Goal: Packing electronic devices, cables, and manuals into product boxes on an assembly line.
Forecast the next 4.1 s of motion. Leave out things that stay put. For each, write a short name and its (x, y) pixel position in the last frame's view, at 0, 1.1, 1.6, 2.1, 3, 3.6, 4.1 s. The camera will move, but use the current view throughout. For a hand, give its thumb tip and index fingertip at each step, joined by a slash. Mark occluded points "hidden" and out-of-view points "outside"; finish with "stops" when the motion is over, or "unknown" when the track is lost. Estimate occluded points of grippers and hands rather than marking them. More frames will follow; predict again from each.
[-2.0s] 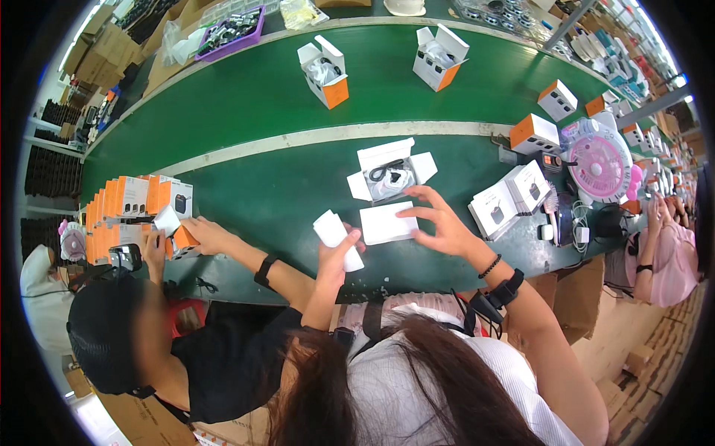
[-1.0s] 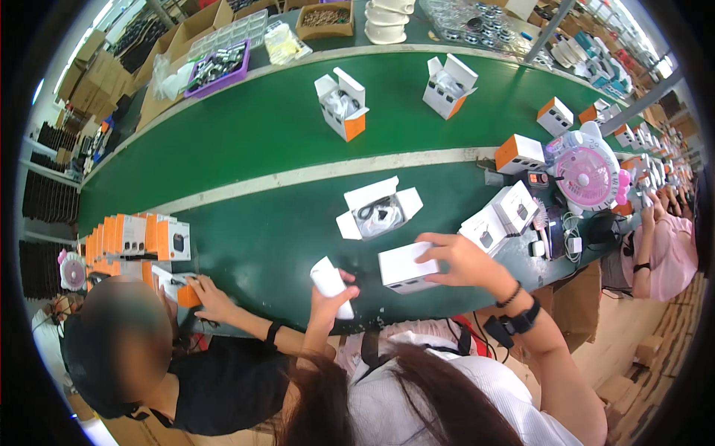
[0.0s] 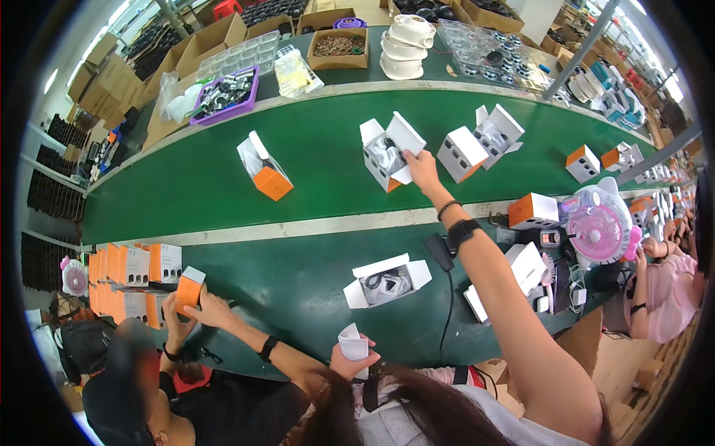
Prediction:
stack of white paper leaflets: (354, 346) (370, 400) (348, 390) (386, 370) (375, 363) (367, 369) (340, 387)
white and orange product box: (387, 284) (387, 284) (387, 284) (382, 302) (376, 306) (372, 311) (373, 313)
white and orange product box: (389, 157) (372, 259) stops
white folded manual: hidden (402, 397) (381, 400) (376, 358) (345, 335) (337, 333) hidden
left hand: (378, 357)/(368, 341) (377, 422)/(385, 407) (371, 398)/(363, 385) (369, 377)/(366, 366) (364, 371)/(360, 357) (354, 376)/(352, 364) (346, 374)/(335, 373)
right hand: (403, 151)/(408, 158) (412, 387)/(399, 384) (392, 391)/(379, 378) (384, 358)/(383, 352) (350, 350)/(344, 348) (344, 347)/(343, 345) (374, 343)/(369, 342)

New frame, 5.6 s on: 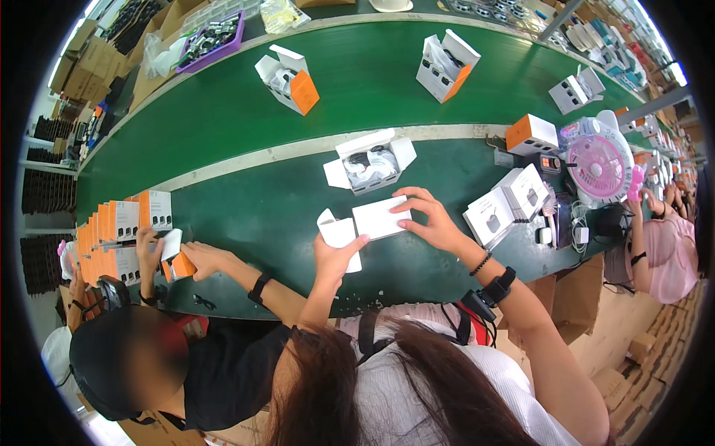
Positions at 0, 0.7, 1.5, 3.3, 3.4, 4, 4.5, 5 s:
stack of white paper leaflets: (338, 236) (297, 223) (284, 230) (354, 248) (361, 250) (332, 231) (402, 267) (401, 260)
white and orange product box: (381, 219) (438, 50) (533, 58) stops
white and orange product box: (289, 84) (289, 84) (327, 49) (394, 208) (394, 208) (394, 208) (387, 216) (388, 216)
white folded manual: hidden hidden hidden (427, 264) (422, 268) (392, 189) (382, 192) (378, 194)
left hand: (365, 236)/(350, 224) (324, 218)/(304, 209) (311, 225)/(291, 216) (395, 262)/(382, 238) (398, 264)/(385, 239) (359, 226)/(342, 223) (383, 257)/(378, 245) (388, 264)/(387, 244)
right hand: (404, 228)/(396, 213) (456, 81)/(470, 61) (339, 19)/(347, 34) (462, 232)/(443, 228) (454, 235)/(434, 232) (407, 195)/(407, 180) (398, 189)/(392, 177) (398, 190)/(391, 178)

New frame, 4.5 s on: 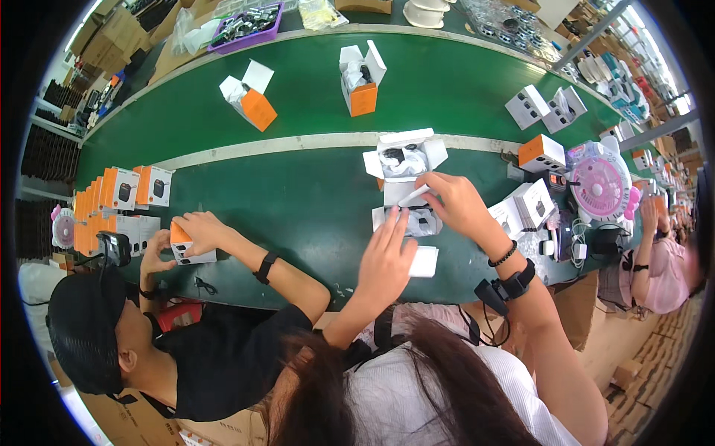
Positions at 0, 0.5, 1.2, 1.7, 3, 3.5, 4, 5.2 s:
stack of white paper leaflets: (422, 262) (419, 257) (441, 238) (452, 216) (417, 241) (416, 249) (387, 210) (409, 228)
white and orange product box: (407, 220) (406, 220) (419, 207) (434, 195) (405, 204) (410, 204) (433, 205) (485, 217)
white folded manual: (413, 196) (411, 198) (443, 180) (462, 176) (396, 198) hidden hidden hidden
left hand: (406, 252)/(404, 241) (406, 261)/(408, 242) (433, 244)/(430, 219) (441, 226)/(441, 213) (403, 248)/(410, 223) (408, 247)/(409, 224) (411, 212)/(402, 204) (431, 232)/(421, 222)
right hand: (427, 195)/(424, 185) (427, 196)/(423, 186) (454, 184)/(455, 173) (471, 179)/(473, 169) (407, 205)/(406, 202) (416, 206)/(418, 202) (444, 209)/(451, 191) (486, 238)/(484, 218)

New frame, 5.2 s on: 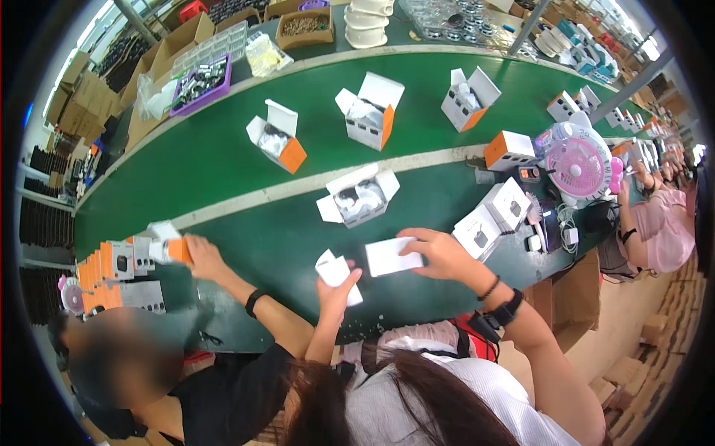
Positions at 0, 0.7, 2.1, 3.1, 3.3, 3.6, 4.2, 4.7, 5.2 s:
stack of white paper leaflets: (336, 273) (345, 309) (374, 287) (354, 281) (356, 281) (399, 280) (405, 284) stops
white and orange product box: (393, 256) (444, 118) (498, 103) stops
white and orange product box: (370, 117) (370, 117) (370, 117) (370, 117) (370, 117) (381, 255) stops
white folded manual: hidden hidden hidden (394, 275) (394, 262) (391, 231) (395, 245) hidden hidden
left hand: (357, 273)/(348, 265) (368, 310)/(359, 303) (402, 303)/(396, 282) (380, 288)/(371, 276) (377, 280)/(369, 268) (382, 278)/(382, 272) (388, 282)/(388, 274) (392, 284)/(393, 272) (389, 288)/(394, 267)
right hand: (415, 270)/(406, 251) (429, 126)/(439, 116) (398, 284)/(390, 258) (405, 261)/(394, 249) (400, 271)/(394, 258) (399, 230)/(401, 220) (407, 244)/(401, 239) (389, 259)/(385, 253) (382, 252)/(384, 248)

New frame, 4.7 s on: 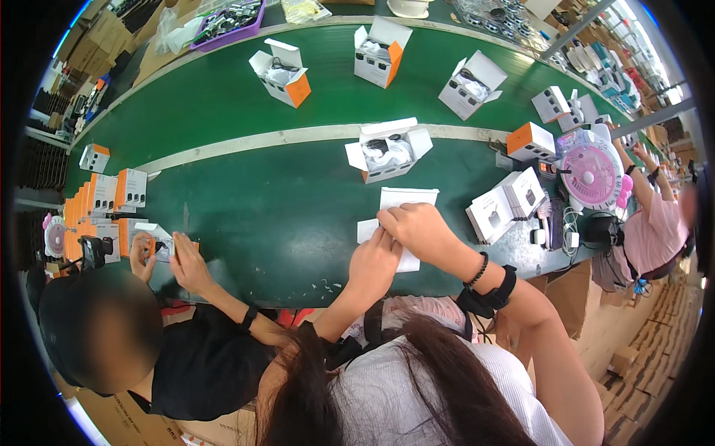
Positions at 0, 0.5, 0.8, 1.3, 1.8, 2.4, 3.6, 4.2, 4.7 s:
stack of white paper leaflets: (409, 262) (406, 259) (395, 254) (338, 232) (322, 240) (336, 237) (325, 271) (328, 286) (357, 267)
white and orange product box: (400, 225) (398, 223) (389, 216) (379, 223) (377, 225) (367, 225) (512, 88) stops
white and orange product box: (283, 78) (283, 78) (283, 78) (283, 78) (283, 78) (283, 78) (381, 94) (393, 216) (359, 216)
left hand: (393, 256)/(396, 244) (388, 259)/(397, 238) (381, 257)/(386, 237) (360, 236)/(353, 228) (341, 237)/(335, 231) (363, 249)/(350, 233) (350, 280)/(336, 268) (328, 320)/(344, 303) (357, 299)/(378, 279)
right hand: (394, 229)/(392, 222) (388, 221)/(391, 218) (381, 218)/(381, 214) (392, 230)/(405, 206) (395, 242)/(401, 224) (383, 254)/(383, 229) (377, 117)/(400, 92) (413, 246)/(416, 205) (409, 237)/(411, 213)

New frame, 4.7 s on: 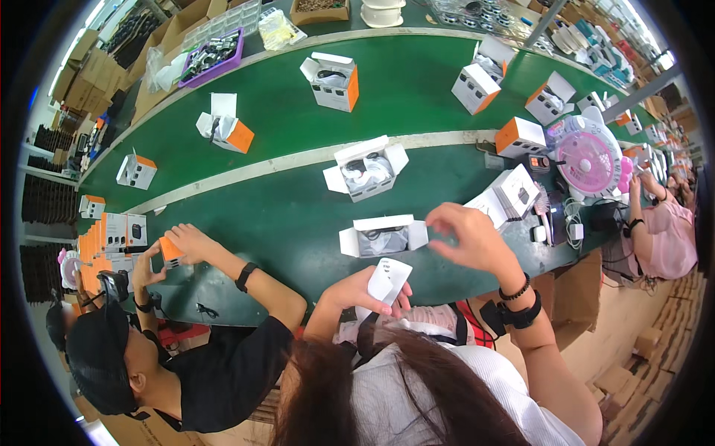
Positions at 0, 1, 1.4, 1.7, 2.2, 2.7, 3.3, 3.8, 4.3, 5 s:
stack of white paper leaflets: (387, 283) (364, 262) (408, 258) (413, 254) (420, 258) (421, 262) (414, 266) (324, 242) (343, 250) (345, 252)
white and orange product box: (383, 237) (383, 237) (395, 226) (396, 228) (404, 229) (407, 224) (403, 225) (397, 228) (388, 236) (382, 237)
white folded manual: hidden (404, 261) (405, 213) (393, 221) hidden hidden hidden hidden hidden hidden
left hand: (390, 315)/(408, 293) (386, 269)/(376, 257) (399, 275)/(394, 249) (396, 273)/(392, 247) (405, 261)/(405, 244) (401, 269)/(403, 252) (399, 277)/(398, 257) (346, 237)/(339, 236) (365, 244)/(358, 241) (372, 252)/(361, 240)
right hand: (435, 249)/(435, 225) (409, 260)/(398, 246) (418, 216)/(417, 206) (410, 222)/(404, 215) (415, 229)/(411, 218) (399, 225)/(398, 218) (391, 226)/(394, 222) (443, 225)/(445, 210) (419, 239)/(406, 226) (403, 251)/(399, 236)

